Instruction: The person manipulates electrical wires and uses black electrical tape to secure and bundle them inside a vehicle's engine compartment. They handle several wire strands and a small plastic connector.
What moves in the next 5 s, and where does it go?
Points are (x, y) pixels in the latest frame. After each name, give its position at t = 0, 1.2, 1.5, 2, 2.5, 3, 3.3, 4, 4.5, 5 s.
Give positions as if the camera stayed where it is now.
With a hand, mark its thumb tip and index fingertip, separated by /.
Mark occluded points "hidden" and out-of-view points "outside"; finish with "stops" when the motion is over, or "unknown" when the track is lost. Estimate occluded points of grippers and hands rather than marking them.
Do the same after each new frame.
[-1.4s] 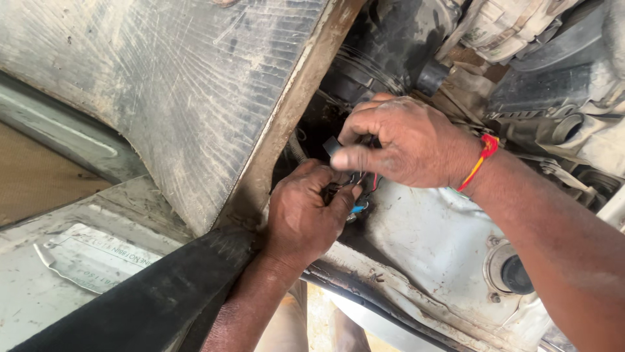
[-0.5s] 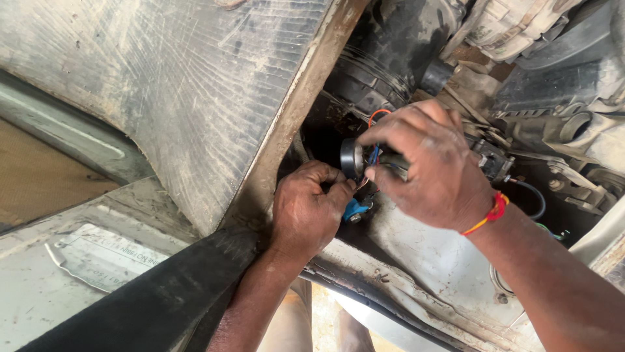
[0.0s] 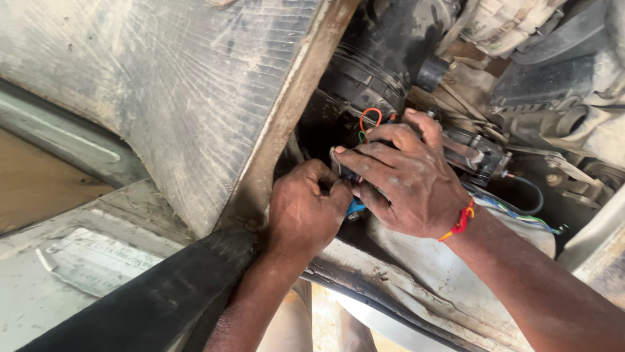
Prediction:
black electrical tape roll: (341, 163) (366, 193) (372, 198) (343, 164) (336, 170) (334, 183) (340, 180) (345, 183) (351, 175) (350, 177)
multicolored wire bundle with connector: (365, 137) (367, 160) (366, 158) (360, 128) (358, 184) (362, 163) (367, 154) (374, 162) (388, 161) (388, 160)
left hand: (344, 182)/(335, 185) (345, 185)/(343, 179) (345, 184)/(340, 180) (344, 190)/(340, 185) (346, 191)/(339, 184) (348, 192)/(339, 170) (349, 195)/(341, 182) (348, 202)/(338, 191) (368, 194)/(361, 199) (356, 177)/(350, 186)
right hand: (357, 190)/(338, 153) (359, 202)/(373, 189) (365, 221)/(378, 203) (356, 181)/(366, 161) (331, 164)/(353, 154) (369, 185)/(367, 200) (352, 165)/(362, 190) (366, 167)/(361, 170) (384, 170)/(378, 169) (384, 170)/(374, 174)

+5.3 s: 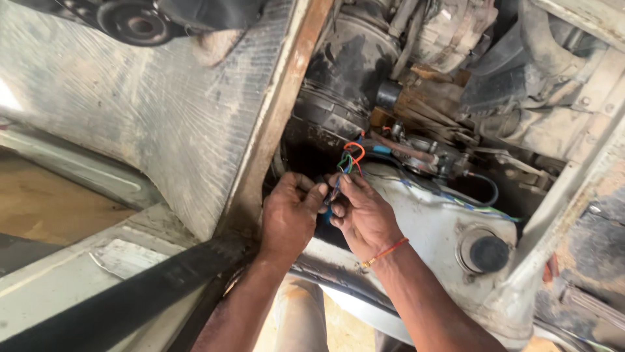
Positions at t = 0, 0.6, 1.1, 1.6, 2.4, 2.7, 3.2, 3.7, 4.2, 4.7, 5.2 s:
black electrical tape roll: hidden hidden hidden (341, 202) (345, 207) (333, 198) (305, 176) (324, 188) (343, 200) (344, 188) (315, 180)
multicolored wire bundle with connector: (347, 167) (348, 163) (348, 165) (345, 171) (340, 175) (338, 172) (328, 193) (330, 184) (337, 171) (335, 170) (335, 196)
left hand: (322, 187)/(313, 194) (333, 191)/(329, 178) (332, 196)/(328, 193) (329, 193)/(328, 193) (323, 198)/(320, 192) (320, 199)/(316, 197) (318, 202)/(314, 199) (325, 197)/(319, 189) (326, 197)/(323, 195) (326, 200)/(322, 194) (326, 201)/(320, 202)
right hand: (345, 178)/(337, 183) (347, 175)/(340, 177) (341, 171)/(336, 179) (328, 207)/(332, 195) (348, 212)/(351, 210) (335, 219)/(342, 206) (306, 186)/(322, 171) (314, 163)/(327, 154) (330, 209)/(346, 200) (336, 193)/(355, 187) (320, 190)/(321, 169)

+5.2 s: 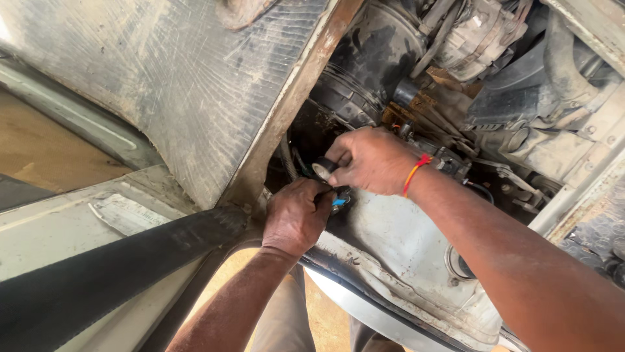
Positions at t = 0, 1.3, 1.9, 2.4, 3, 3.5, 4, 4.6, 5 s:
black electrical tape roll: (324, 170) (346, 194) (351, 189) (337, 173) (319, 168) (343, 193) (347, 185) (349, 186) (336, 195)
multicolored wire bundle with connector: (339, 190) (338, 169) (345, 165) (350, 148) (340, 179) (339, 163) (338, 164) (342, 162) (337, 164)
left hand: (330, 193)/(322, 193) (323, 196)/(320, 191) (332, 194)/(330, 189) (338, 196)/(332, 196) (337, 196)/(325, 188) (333, 189)/(321, 175) (325, 190)/(321, 182) (329, 191)/(323, 188) (321, 181)/(318, 187)
right hand: (329, 182)/(331, 160) (345, 194)/(354, 181) (346, 193)/(360, 187) (346, 193)/(354, 169) (325, 156)/(340, 138) (330, 194)/(341, 172) (351, 183)/(357, 178) (345, 194)/(352, 183) (341, 199)/(344, 196)

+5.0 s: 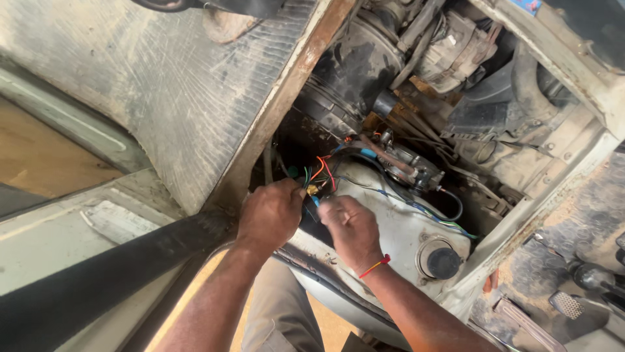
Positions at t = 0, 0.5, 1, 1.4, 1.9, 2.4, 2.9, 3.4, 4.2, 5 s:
black electrical tape roll: (312, 209) (316, 204) (316, 204) (316, 204) (316, 204) (316, 204) (316, 204) (316, 204) (316, 204) (322, 189)
multicolored wire bundle with connector: (317, 175) (305, 175) (303, 177) (309, 176) (312, 177) (309, 186) (310, 189) (311, 192) (312, 185) (325, 168)
left hand: (301, 192)/(299, 197) (297, 190)/(296, 197) (297, 190)/(298, 201) (299, 191)/(300, 197) (303, 191)/(302, 200) (308, 195)/(301, 203) (309, 195)/(300, 205) (307, 196)/(302, 204) (310, 187)/(306, 201) (310, 190)/(310, 191)
right hand: (320, 209)/(323, 207) (319, 176)/(316, 163) (318, 182)/(297, 157) (323, 177)/(304, 150) (319, 177)/(312, 170) (316, 184)/(307, 180) (320, 186)/(310, 187) (316, 192)/(311, 189) (312, 192)/(308, 170) (331, 206)/(329, 199)

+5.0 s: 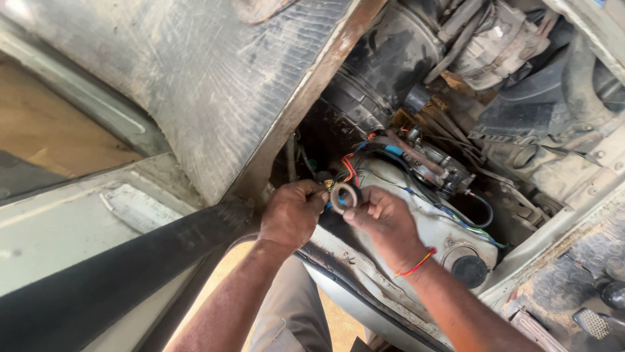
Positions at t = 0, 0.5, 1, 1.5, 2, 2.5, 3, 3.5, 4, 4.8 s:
black electrical tape roll: (344, 198) (306, 164) (312, 169) (320, 181) (343, 202) (354, 201) (361, 201) (344, 182) (324, 169) (346, 205)
multicolored wire bundle with connector: (344, 173) (329, 189) (329, 193) (337, 193) (342, 175) (343, 178) (342, 179) (336, 199) (336, 187) (343, 171)
left hand: (327, 195)/(326, 195) (319, 196)/(318, 199) (320, 197)/(315, 202) (327, 204)/(331, 191) (331, 187)/(321, 183) (328, 186)/(323, 198) (333, 200)/(330, 202) (333, 201)/(324, 205) (334, 196)/(325, 196) (328, 171)/(323, 170)
right hand: (348, 214)/(346, 205) (308, 180)/(323, 165) (308, 182)/(326, 172) (313, 179)/(324, 171) (353, 199)/(358, 188) (343, 198)/(348, 204) (349, 196)/(350, 199) (333, 183)/(347, 186) (322, 176)/(331, 159) (332, 205)/(338, 198)

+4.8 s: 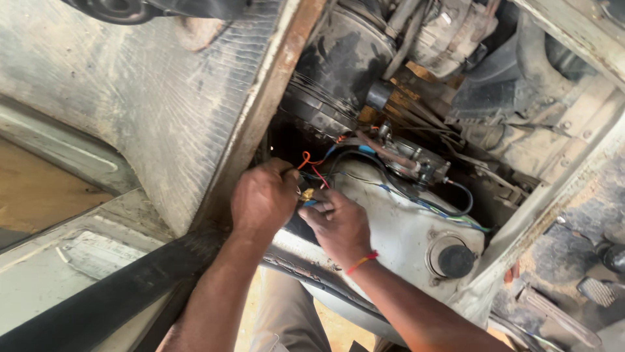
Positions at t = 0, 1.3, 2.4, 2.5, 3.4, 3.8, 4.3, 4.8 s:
black electrical tape roll: (314, 203) (299, 162) (313, 184) (307, 190) (304, 150) (289, 154) (288, 150) (317, 189)
multicolored wire bundle with connector: (311, 170) (321, 179) (312, 166) (308, 168) (320, 178) (320, 182) (324, 184) (310, 167)
left hand: (294, 173)/(291, 172) (297, 187)/(297, 184) (292, 172)/(294, 169) (292, 172)/(295, 167) (300, 182)/(295, 181) (299, 183)/(303, 164) (300, 180)/(297, 179) (289, 168)/(281, 171)
right hand: (306, 206)/(313, 198) (295, 150)/(303, 141) (301, 191)/(312, 191) (308, 188)/(318, 191) (295, 147)/(312, 137) (286, 149)/(300, 137) (286, 147)/(297, 136) (306, 197)/(310, 183)

